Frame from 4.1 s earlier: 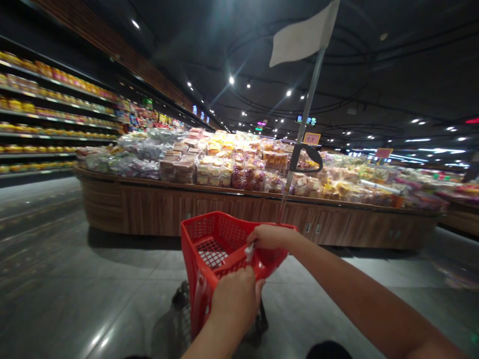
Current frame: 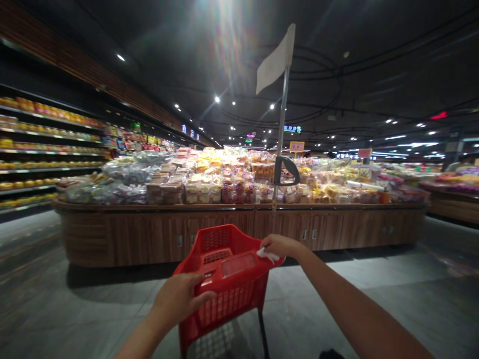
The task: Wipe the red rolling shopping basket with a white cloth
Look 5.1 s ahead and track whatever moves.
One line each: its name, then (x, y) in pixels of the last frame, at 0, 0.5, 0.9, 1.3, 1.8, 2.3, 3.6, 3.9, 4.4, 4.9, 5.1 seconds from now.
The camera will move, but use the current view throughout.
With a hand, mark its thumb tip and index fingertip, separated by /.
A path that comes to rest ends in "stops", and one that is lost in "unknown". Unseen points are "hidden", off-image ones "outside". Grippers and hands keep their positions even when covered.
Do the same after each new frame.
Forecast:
red rolling shopping basket: (223, 273) (230, 265) (235, 260) (240, 257) (238, 257) (238, 256) (236, 257) (238, 255) (236, 252) stops
white cloth: (266, 254) (264, 258) (246, 261) (273, 257) (265, 269) (259, 272) (273, 252) (269, 257) (267, 255) (273, 265) (266, 275)
left hand: (213, 290)/(208, 284) (209, 286)/(208, 280) (227, 265)/(225, 252) (235, 256)/(231, 254) (234, 254)/(231, 254) (233, 255)/(230, 255) (227, 256)/(226, 254) (233, 259)/(234, 251) (258, 269)/(257, 271) stops
right hand: (266, 253)/(262, 257) (271, 257)/(264, 258) (250, 268)/(241, 262) (282, 267)/(274, 260) (274, 285)/(264, 281) (268, 282)/(263, 284) (281, 250)/(278, 254) (276, 264)/(268, 260) (276, 264)/(269, 258) (275, 275)/(273, 273) (268, 283)/(267, 283)

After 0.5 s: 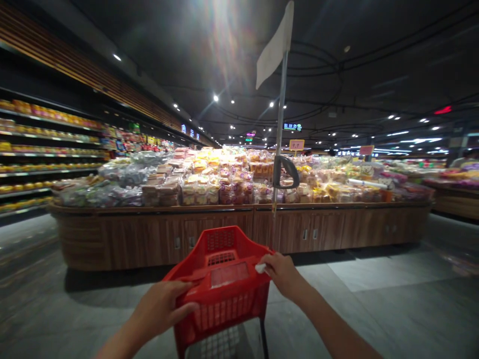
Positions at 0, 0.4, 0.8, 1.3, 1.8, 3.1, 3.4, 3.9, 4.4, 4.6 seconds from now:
red rolling shopping basket: (223, 275) (228, 269) (234, 266) (232, 265) (232, 265) (231, 266) (231, 265) (230, 261) stops
white cloth: (260, 267) (240, 271) (270, 265) (261, 280) (254, 283) (270, 261) (266, 266) (264, 263) (271, 275) (262, 287)
left hand: (199, 301)/(199, 293) (220, 276)/(218, 261) (229, 265)/(225, 262) (228, 263)/(225, 262) (226, 264)/(225, 263) (220, 265)/(220, 262) (226, 269)/(228, 260) (254, 280)/(252, 281) stops
right hand: (268, 265)/(260, 267) (245, 279)/(234, 273) (280, 277)/(271, 269) (271, 298)/(260, 294) (265, 294)/(258, 297) (279, 259)/(276, 263) (273, 273)/(265, 269) (273, 274)/(266, 266) (272, 286)/(270, 283) (265, 296)/(263, 296)

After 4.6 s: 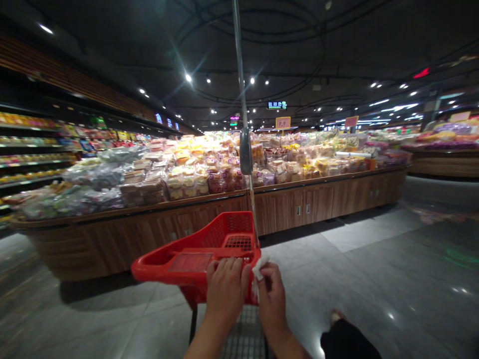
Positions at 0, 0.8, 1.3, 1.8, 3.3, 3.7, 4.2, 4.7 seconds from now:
red rolling shopping basket: (222, 251) (220, 266) (219, 272) (225, 276) (233, 288) (231, 288) (232, 284) (230, 282)
white cloth: (259, 269) (258, 252) (249, 262) (245, 284) (197, 285) (190, 285) (192, 271) (192, 264)
left hand: (246, 266)/(246, 268) (230, 304)/(218, 295) (223, 327)/(209, 310) (210, 332)/(199, 313) (195, 320)/(179, 321) (187, 320)/(172, 319) (185, 317)/(170, 317) (185, 318)/(167, 322)
right hand: (262, 277)/(261, 277) (262, 258)/(259, 252) (257, 271)/(248, 267) (252, 284)/(243, 280) (213, 285)/(195, 293) (200, 287)/(187, 296) (203, 275)/(191, 283) (201, 265)/(193, 268)

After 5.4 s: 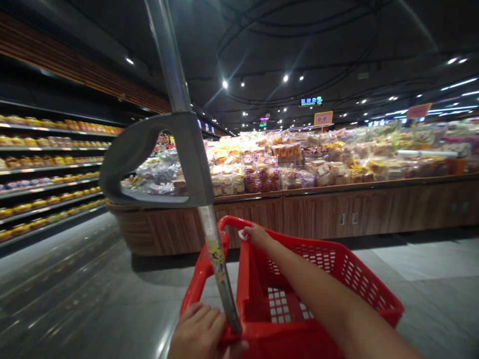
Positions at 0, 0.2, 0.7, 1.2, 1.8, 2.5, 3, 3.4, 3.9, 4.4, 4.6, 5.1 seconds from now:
red rolling shopping basket: (283, 294) (283, 297) (282, 296) (284, 299) (289, 314) (293, 318) (295, 317) (295, 310) (291, 310) (295, 330) stops
white cloth: (242, 243) (242, 239) (242, 239) (240, 251) (242, 286) (247, 302) (272, 308) (303, 304) (294, 306) (294, 349) outside outside
left hand: (238, 334)/(225, 332) (238, 336)/(225, 333) (239, 339)/(224, 334) (245, 338)/(226, 336) (241, 332)/(227, 332) (240, 325)/(227, 321) (239, 319)/(229, 314) (241, 318)/(230, 310) (229, 311)/(224, 304) outside/(233, 323) outside/(272, 329) outside

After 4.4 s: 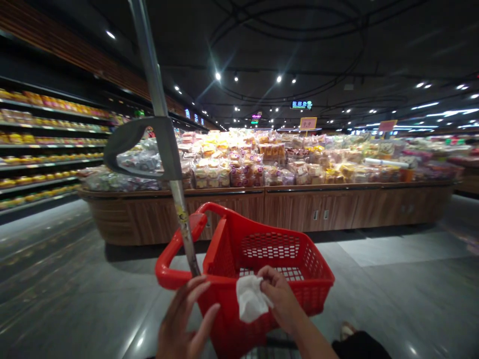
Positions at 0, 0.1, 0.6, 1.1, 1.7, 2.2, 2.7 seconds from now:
white cloth: (251, 297) (241, 318) (245, 338) (256, 345) (263, 358) (249, 349) (280, 338)
left hand: (213, 303)/(206, 278) (241, 322)/(237, 285) (240, 339)/(242, 343) (248, 330)/(244, 352) (256, 331)/(250, 349) (243, 329)/(248, 342) (262, 347)/(251, 341)
right hand: (257, 286)/(258, 282) (247, 304)/(248, 298) (253, 277)/(254, 284) (254, 276)/(255, 282) (266, 312)/(270, 329) outside/(253, 346) (289, 302)/(288, 308)

